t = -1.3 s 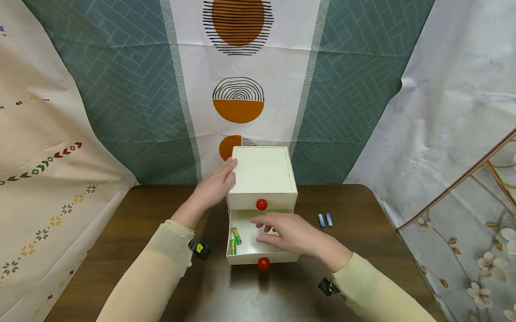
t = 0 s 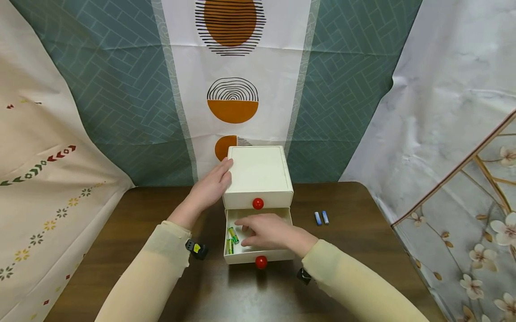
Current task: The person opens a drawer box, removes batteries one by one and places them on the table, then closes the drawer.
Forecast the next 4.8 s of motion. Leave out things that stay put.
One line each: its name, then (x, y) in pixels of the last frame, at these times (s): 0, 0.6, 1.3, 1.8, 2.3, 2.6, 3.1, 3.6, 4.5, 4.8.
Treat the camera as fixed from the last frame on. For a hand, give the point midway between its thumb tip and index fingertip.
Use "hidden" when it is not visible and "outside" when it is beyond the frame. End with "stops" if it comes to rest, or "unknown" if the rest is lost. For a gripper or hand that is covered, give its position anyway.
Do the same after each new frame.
green and yellow battery: (233, 235) (233, 235) (233, 235) (233, 235) (233, 235) (234, 235) (233, 235) (235, 236) (245, 234) (250, 232)
right hand: (236, 235) (233, 236) (231, 237) (230, 236) (230, 236) (230, 237) (230, 238) (233, 240) (242, 239) (247, 237)

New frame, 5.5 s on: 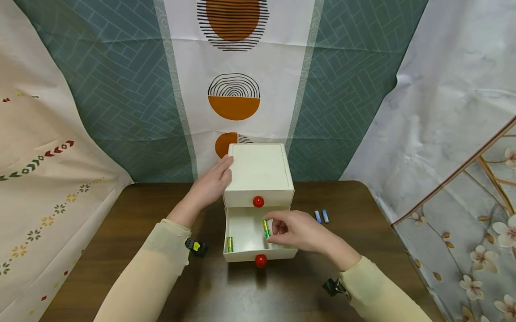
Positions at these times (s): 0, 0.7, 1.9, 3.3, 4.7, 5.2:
green and yellow battery: (266, 228) (282, 222) (315, 220) (326, 233) (324, 239) (323, 239)
right hand: (263, 233) (279, 226) (313, 223) (323, 235) (322, 241) (321, 242)

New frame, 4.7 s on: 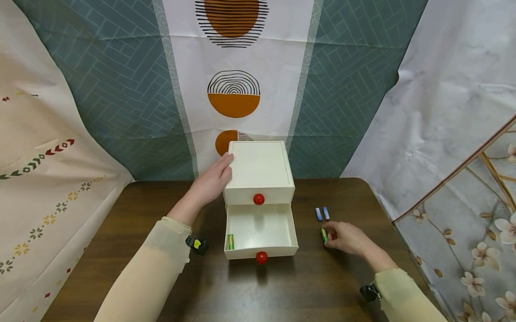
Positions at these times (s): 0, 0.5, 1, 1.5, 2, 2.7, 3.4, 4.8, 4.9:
right hand: (322, 239) (322, 239) (322, 239) (321, 238) (320, 237) (319, 236) (319, 229) (295, 220) (292, 221)

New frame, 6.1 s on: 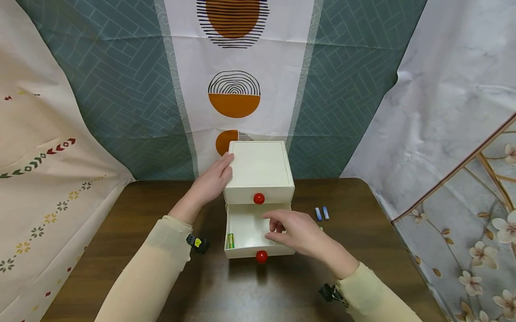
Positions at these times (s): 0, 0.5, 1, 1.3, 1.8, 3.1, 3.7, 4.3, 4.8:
right hand: (262, 230) (257, 229) (253, 230) (251, 230) (248, 231) (235, 237) (232, 239) (234, 244) (236, 244)

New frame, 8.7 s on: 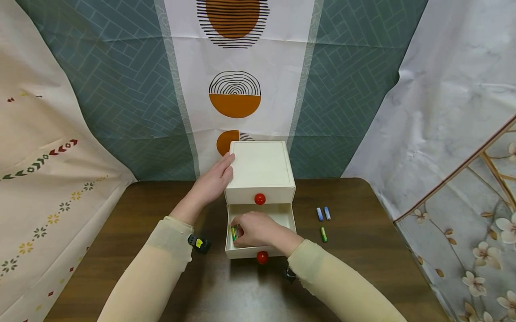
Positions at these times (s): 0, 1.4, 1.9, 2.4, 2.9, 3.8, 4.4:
green and yellow battery: (234, 234) (239, 232) (246, 229) (254, 226) (261, 224) (273, 222) (283, 218)
right hand: (233, 239) (239, 236) (243, 232) (253, 231) (260, 231) (270, 226) (282, 223)

